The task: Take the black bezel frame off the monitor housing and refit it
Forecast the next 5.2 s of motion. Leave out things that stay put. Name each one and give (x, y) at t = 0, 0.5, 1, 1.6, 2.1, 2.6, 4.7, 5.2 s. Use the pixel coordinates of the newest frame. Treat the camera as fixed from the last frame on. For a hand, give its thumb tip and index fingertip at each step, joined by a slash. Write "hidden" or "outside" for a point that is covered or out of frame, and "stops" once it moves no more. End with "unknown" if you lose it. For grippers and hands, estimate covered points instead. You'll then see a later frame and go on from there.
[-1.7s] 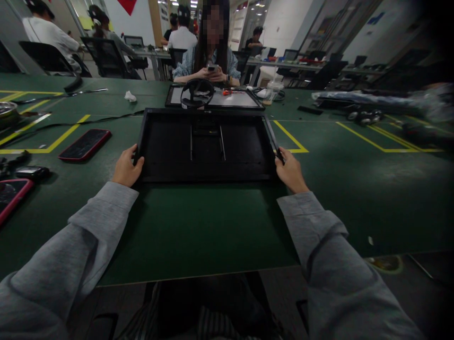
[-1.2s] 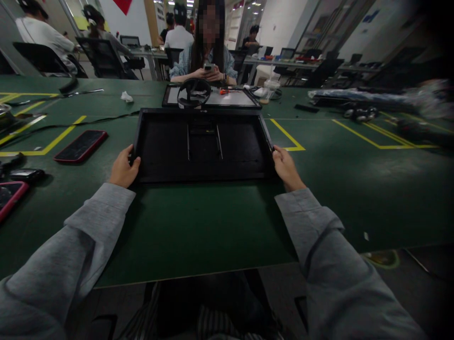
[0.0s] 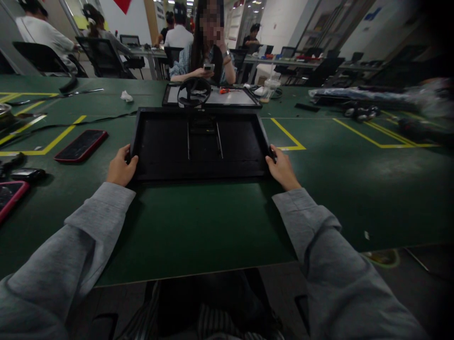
black rectangular bezel frame: (202, 143) (200, 134) (203, 144) (203, 144) (204, 122) (203, 80) (293, 135) (297, 133)
black monitor housing: (203, 146) (203, 146) (203, 146) (203, 146) (203, 146) (203, 146) (292, 137) (296, 135)
left hand: (137, 157)/(132, 144) (132, 154)/(125, 141) (138, 159)/(133, 146) (138, 158)/(134, 147) (130, 149)/(120, 133) (109, 143)/(79, 118) unknown
right hand: (265, 156)/(268, 145) (271, 151)/(273, 142) (267, 157)/(271, 148) (267, 157)/(271, 147) (286, 148)/(299, 131) (311, 143)/(350, 116) (257, 155)/(255, 139) (259, 152)/(257, 137)

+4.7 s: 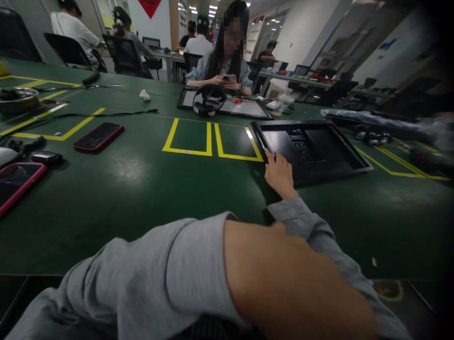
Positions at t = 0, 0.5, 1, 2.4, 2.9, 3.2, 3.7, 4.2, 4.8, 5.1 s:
black rectangular bezel frame: (306, 151) (310, 150) (307, 151) (213, 158) (216, 141) (228, 116) (213, 153) (213, 152) (216, 150) (228, 153)
black monitor housing: (306, 153) (310, 151) (307, 153) (214, 159) (216, 155) (216, 155) (216, 155) (216, 155) (216, 155) (231, 157)
right hand: (267, 166)/(268, 150) (269, 164)/(269, 149) (265, 163)/(260, 148) (278, 169)/(284, 157) (297, 159)/(305, 144) (313, 156)/(337, 135) (282, 163)/(284, 152) (276, 171)/(283, 156) (281, 170)/(285, 159) (279, 161)/(283, 151)

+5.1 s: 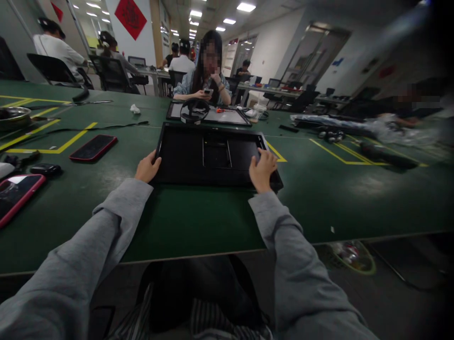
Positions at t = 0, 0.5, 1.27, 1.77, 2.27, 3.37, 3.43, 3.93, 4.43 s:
black rectangular bezel frame: (213, 155) (288, 161) (312, 158) (319, 149) (300, 133) (193, 163) (194, 163) (186, 175) (186, 175)
black monitor housing: (214, 157) (288, 162) (310, 157) stops
right hand: (254, 158)/(256, 150) (237, 170)/(242, 156) (284, 167)/(290, 171) (294, 161)/(304, 167) (294, 152)/(295, 153) (216, 191)/(214, 193) (222, 183)/(218, 185) (247, 165)/(245, 161) (248, 174)/(250, 168)

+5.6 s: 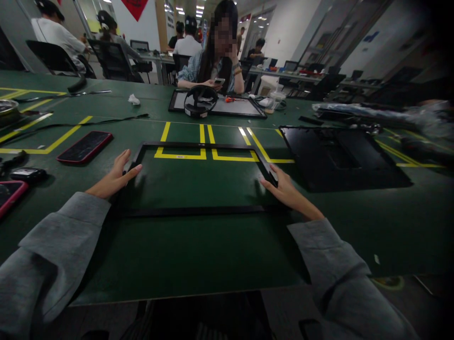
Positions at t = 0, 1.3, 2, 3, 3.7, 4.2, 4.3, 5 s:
black rectangular bezel frame: (199, 178) (201, 146) (201, 152) (202, 153) (200, 153) (202, 153) (202, 153) (197, 153)
left hand: (139, 169)/(128, 152) (150, 163)/(141, 143) (140, 156)/(132, 143) (155, 167)/(152, 153) (148, 158)/(144, 146) (151, 163)/(142, 151) (154, 164)/(146, 150) (161, 184)/(162, 175)
right hand: (261, 181)/(267, 165) (257, 163)/(260, 154) (268, 163)/(268, 158) (256, 163)/(262, 152) (257, 163)/(257, 155) (262, 166)/(261, 159) (262, 166)/(260, 158) (293, 166)/(305, 155)

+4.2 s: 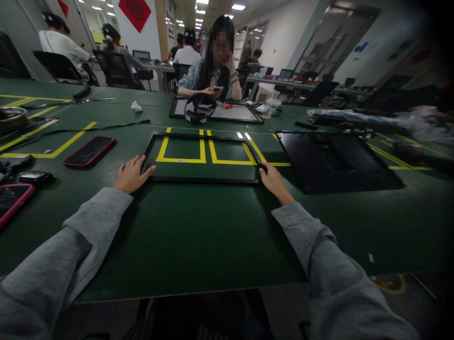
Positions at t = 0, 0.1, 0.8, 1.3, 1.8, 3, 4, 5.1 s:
black rectangular bezel frame: (202, 157) (202, 157) (197, 157) (198, 156) (209, 125) (211, 133) (210, 146) (208, 156)
black monitor housing: (336, 161) (336, 161) (336, 161) (334, 162) (317, 163) (265, 162) (215, 158) (215, 158)
left hand: (153, 166)/(145, 155) (156, 167)/(149, 154) (164, 186)/(164, 178) (164, 181)/(160, 174) (162, 169)/(156, 167) (162, 171)/(157, 168) (165, 175)/(159, 172) (145, 166)/(142, 160)
right hand: (260, 169)/(259, 163) (260, 169)/(258, 162) (289, 169)/(301, 159) (291, 173)/(294, 159) (261, 172)/(266, 157) (248, 164)/(249, 159) (306, 152)/(284, 150) (269, 164)/(273, 159)

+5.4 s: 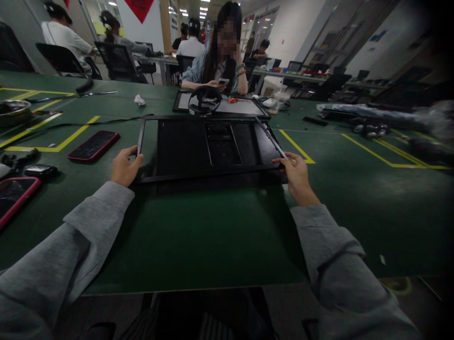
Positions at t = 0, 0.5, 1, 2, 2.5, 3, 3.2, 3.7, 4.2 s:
black rectangular bezel frame: (208, 147) (216, 150) (217, 151) (208, 147) stops
black monitor housing: (220, 153) (220, 153) (218, 154) (210, 151) stops
left hand: (143, 156)/(140, 147) (155, 160)/(151, 149) (162, 164)/(154, 151) (147, 159)/(144, 147) (147, 159)/(145, 149) (149, 161)/(145, 150) (149, 159)/(144, 149) (146, 158)/(147, 149) (147, 158)/(143, 147)
right hand: (279, 157)/(284, 155) (290, 164)/(295, 157) (287, 169)/(289, 163) (275, 166)/(276, 158) stops

